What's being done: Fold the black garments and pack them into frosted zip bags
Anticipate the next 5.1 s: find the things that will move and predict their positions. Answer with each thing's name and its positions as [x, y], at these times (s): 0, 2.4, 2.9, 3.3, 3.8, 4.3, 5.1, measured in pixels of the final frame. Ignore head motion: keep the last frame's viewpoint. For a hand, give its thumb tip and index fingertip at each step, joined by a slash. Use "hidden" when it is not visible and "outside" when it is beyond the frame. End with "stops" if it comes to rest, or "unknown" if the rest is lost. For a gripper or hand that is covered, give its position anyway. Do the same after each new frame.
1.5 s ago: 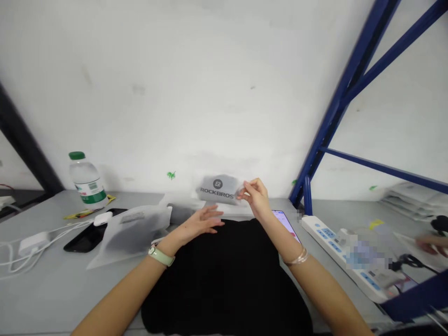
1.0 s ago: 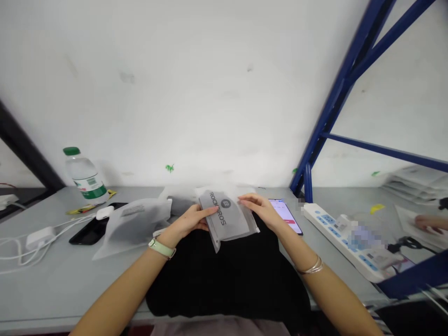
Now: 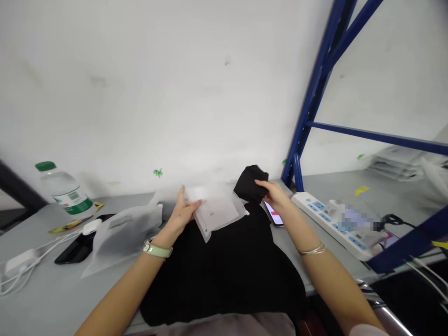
frosted zip bag with ROCKBROS logo: [217, 208] [227, 192] stops
black garment: [251, 184] [215, 233] [218, 239] [216, 241] [227, 238] [227, 239] [221, 250]
right hand: [255, 181]/[259, 184] [228, 225]/[235, 223] [262, 231]/[259, 227] [257, 240]/[249, 227] [257, 225]/[262, 223] [249, 224]/[253, 217] [270, 297]/[233, 239]

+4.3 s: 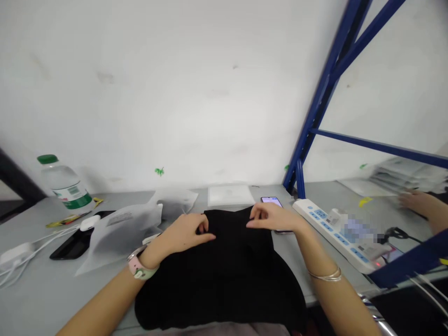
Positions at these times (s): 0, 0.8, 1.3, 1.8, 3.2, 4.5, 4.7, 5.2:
black garment: [227, 243] [221, 254] [227, 263] stops
frosted zip bag: [174, 203] [174, 203] [174, 203] [171, 203] [227, 225] [233, 195] [233, 196] [228, 195]
black garment: [173, 208] [173, 208] [173, 208] [171, 207] [228, 224] [292, 180] [289, 180] [259, 194]
left hand: [213, 235]/[206, 230] [206, 315]/[218, 252] [214, 228]/[210, 229] [215, 222]/[213, 223] [210, 205]/[214, 209] [228, 202]/[220, 190] [238, 210]/[242, 200] [236, 192]/[235, 189]
right hand: [250, 228]/[254, 221] [270, 306]/[234, 243] [205, 208]/[205, 197] [183, 187]/[184, 188] [224, 226]/[222, 215] [291, 175]/[297, 172] [288, 175]/[293, 172] [257, 191]/[260, 180]

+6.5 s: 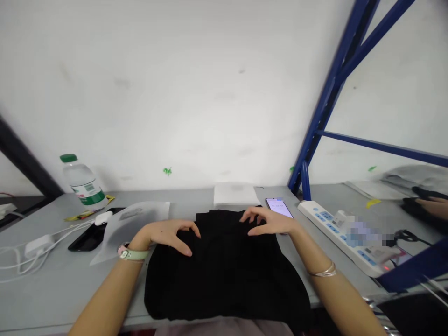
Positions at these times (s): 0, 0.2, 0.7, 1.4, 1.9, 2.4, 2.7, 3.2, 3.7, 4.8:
black garment: [221, 234] [221, 239] [224, 244] [221, 250] stops
frosted zip bag with white label: [130, 227] [130, 227] [130, 227] [130, 227] [135, 228] [132, 222] [160, 191] [227, 232] [228, 239] [227, 195]
black garment with small white logo: [130, 230] [130, 230] [130, 230] [130, 230] [135, 231] [132, 226] [160, 193] [228, 232] [230, 235] [280, 181]
left hand: [189, 255]/[200, 239] [183, 259]/[196, 241] [195, 218]/[187, 224] [182, 273]/[181, 270] [128, 225]/[112, 237] [116, 214]/[113, 220] [144, 180]/[142, 179] [218, 205]/[220, 208] [219, 211]/[218, 209] [208, 187]/[205, 190]
right hand: [252, 236]/[243, 225] [258, 256]/[244, 235] [263, 216]/[271, 216] [273, 266]/[264, 256] [244, 260]/[245, 252] [241, 251]/[243, 248] [240, 202]/[237, 203] [233, 218]/[237, 225] [226, 239]/[224, 232] [284, 184]/[284, 188]

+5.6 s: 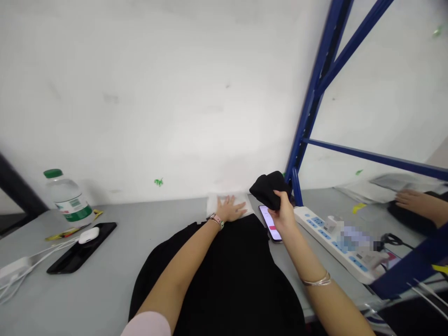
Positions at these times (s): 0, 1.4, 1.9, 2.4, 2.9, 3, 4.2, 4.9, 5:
black garment with small white logo: [270, 189] [215, 263] [216, 259] [213, 259] [216, 259] [216, 262] [215, 268] [214, 276] [215, 277]
left hand: [244, 209]/[242, 201] [181, 258]/[198, 245] [183, 250]/[184, 248] [188, 235]/[183, 234] [189, 236]/[185, 234] [193, 258]/[191, 249] [207, 295]/[212, 251] [152, 302]/[172, 266] [167, 303]/[188, 276]
right hand: [274, 190]/[275, 194] [235, 216]/[245, 240] [260, 263]/[247, 243] [259, 259]/[245, 238] [244, 235]/[248, 229] [244, 260]/[243, 244] [222, 301]/[218, 253] [276, 335]/[249, 272] [270, 335]/[241, 289]

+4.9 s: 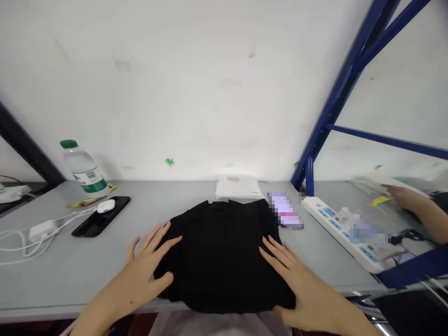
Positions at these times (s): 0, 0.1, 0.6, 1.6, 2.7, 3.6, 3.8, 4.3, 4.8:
black garment with small white logo: [224, 252] [225, 253] [225, 254] [225, 252] [227, 250] [233, 243] [234, 245] [238, 241] [238, 238]
left hand: [166, 269]/[184, 240] [181, 271]/[200, 249] [182, 284]/[190, 250] [188, 245]/[182, 250] [196, 228]/[195, 221] [203, 231]/[209, 236] [199, 240]/[208, 245] [224, 235]/[227, 232] [216, 216]/[224, 217]
right hand: [281, 307]/[258, 252] [275, 307]/[250, 266] [291, 303]/[261, 271] [273, 244]/[280, 256] [263, 228]/[253, 219] [275, 240]/[265, 238] [269, 240]/[267, 246] [263, 235]/[256, 226] [261, 231]/[262, 229]

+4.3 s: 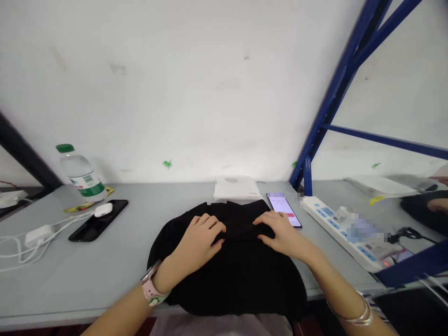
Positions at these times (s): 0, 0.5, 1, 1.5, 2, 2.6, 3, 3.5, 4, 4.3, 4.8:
black garment with small white logo: [236, 243] [236, 240] [237, 238] [238, 242] [247, 239] [250, 238] [247, 248] [246, 247] [243, 246] stops
left hand: [222, 238]/[225, 234] [213, 218]/[222, 219] [215, 225]/[220, 214] [206, 240]/[215, 240] [241, 260]/[244, 239] [276, 291]/[258, 244] [256, 260]/[243, 241] [235, 260]/[243, 259] [239, 259]/[240, 265] [232, 264]/[244, 253] [239, 262]/[240, 258]
right hand: [261, 237]/[254, 228] [259, 232]/[260, 230] [269, 217]/[267, 222] [275, 233]/[267, 237] [264, 237]/[265, 232] [260, 224]/[266, 219] [247, 221]/[243, 221] [237, 220]/[243, 227] [228, 226]/[235, 227] [230, 224]/[246, 231] [236, 225]/[236, 222]

